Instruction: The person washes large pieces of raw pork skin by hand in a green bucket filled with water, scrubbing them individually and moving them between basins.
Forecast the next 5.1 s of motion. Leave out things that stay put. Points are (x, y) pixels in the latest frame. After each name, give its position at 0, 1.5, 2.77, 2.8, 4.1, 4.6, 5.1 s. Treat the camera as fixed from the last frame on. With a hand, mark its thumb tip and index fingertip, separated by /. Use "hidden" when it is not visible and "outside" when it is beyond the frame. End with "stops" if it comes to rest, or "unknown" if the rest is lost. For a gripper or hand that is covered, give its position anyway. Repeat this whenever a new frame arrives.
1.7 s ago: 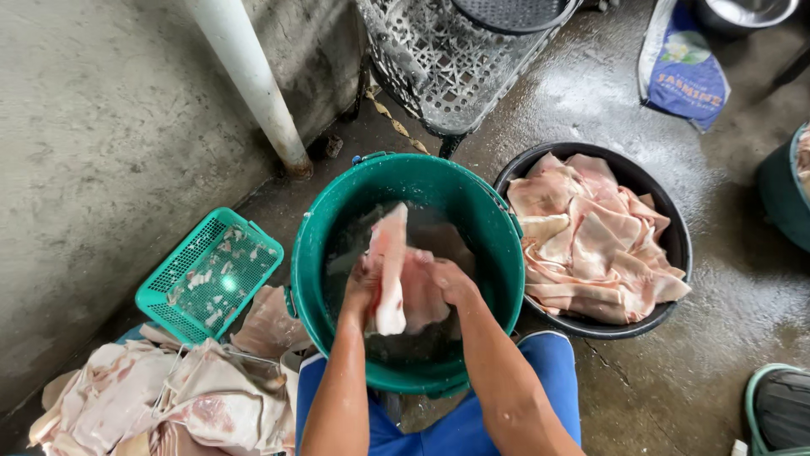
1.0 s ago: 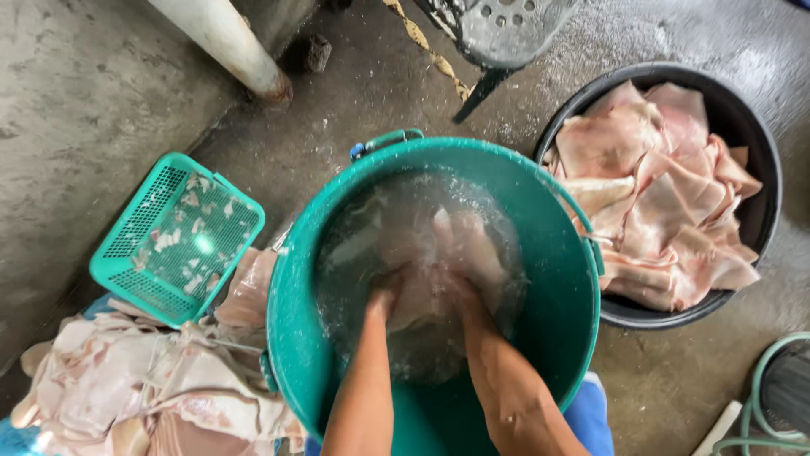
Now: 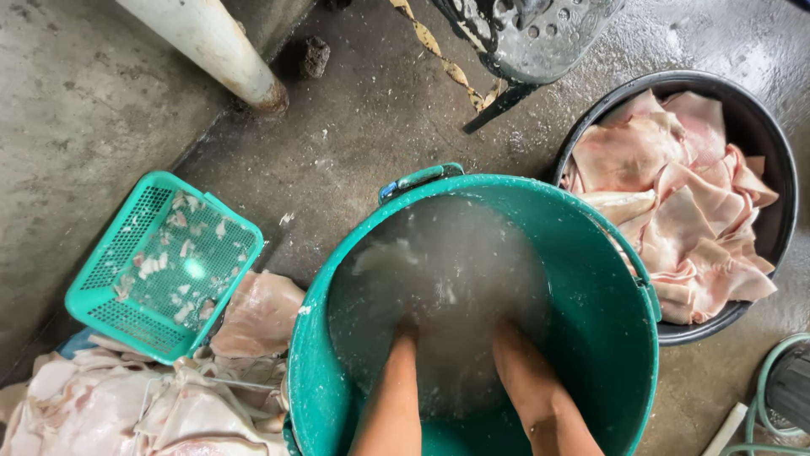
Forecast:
bunch of raw pork skin pieces: hidden (447, 286) (447, 259) (449, 262) (396, 266) (443, 289) (409, 337)
left hand: (436, 304)/(430, 306) (422, 295)/(417, 294) (419, 281)/(416, 273) (417, 281)/(414, 272) (409, 275)/(416, 270) (443, 314)/(428, 296) (419, 357)/(389, 329)
right hand: (449, 296)/(469, 285) (446, 292)/(466, 279) (438, 259)/(457, 245) (427, 260)/(446, 245) (416, 300)/(418, 288) (485, 312)/(490, 310) (502, 314)/(506, 285)

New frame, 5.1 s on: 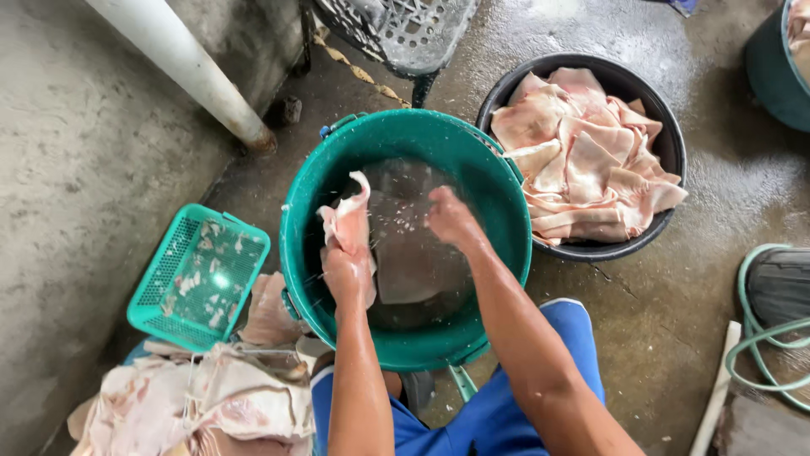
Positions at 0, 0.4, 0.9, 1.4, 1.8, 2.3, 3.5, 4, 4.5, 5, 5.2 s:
bunch of raw pork skin pieces: (351, 234) (340, 217) (351, 212) (361, 242) (405, 266) (410, 273) (390, 272) (407, 270) stops
left hand: (360, 247)/(336, 233) (342, 236)/(333, 241) (363, 233)/(339, 221) (369, 251)/(351, 239) (385, 272)/(386, 263) (385, 278)/(394, 273) (376, 288)/(383, 263) (407, 313)/(391, 275) (407, 315)/(407, 289) (406, 312)/(404, 285) (407, 311)/(400, 287)
right hand: (432, 227)/(432, 208) (407, 294)/(413, 263) (389, 270)/(394, 249) (385, 219)/(391, 208) (398, 292)/(386, 285) (403, 368)/(393, 368) (439, 287)/(449, 255) (438, 294)/(440, 269) (431, 294)/(437, 274) stops

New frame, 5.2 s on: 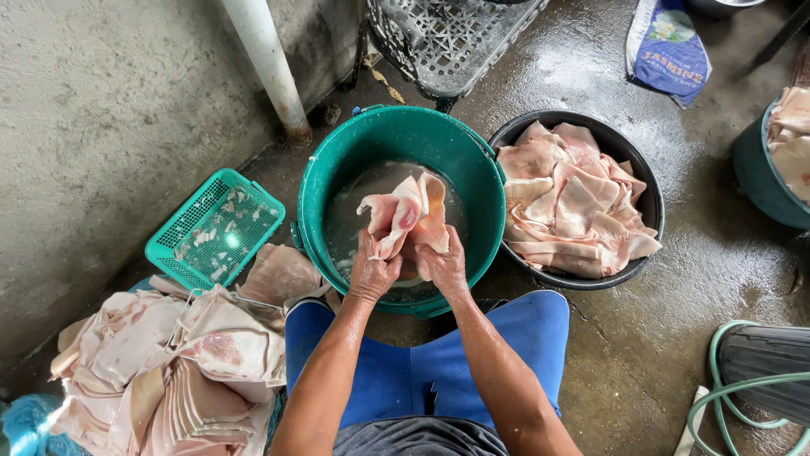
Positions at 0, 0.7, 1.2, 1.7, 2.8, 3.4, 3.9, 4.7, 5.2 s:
bunch of raw pork skin pieces: (406, 219) (406, 216) (404, 217) (404, 218) (404, 217) (457, 187) (546, 144) (505, 174) (540, 162)
left hand: (396, 255)/(395, 230) (400, 252)/(385, 230) (402, 254)/(390, 231) (405, 253)/(395, 227) (404, 256)/(389, 232) (471, 185)/(445, 142) (580, 106)/(579, 91) (528, 181)/(526, 159) (473, 142)/(470, 127)
right hand: (418, 245)/(428, 227) (420, 244)/(430, 226) (420, 244)/(430, 227) (422, 245)/(431, 227) (421, 247)/(430, 230) (494, 209)/(506, 192) (605, 128)/(615, 119) (536, 172)/(559, 161) (509, 143)/(510, 136)

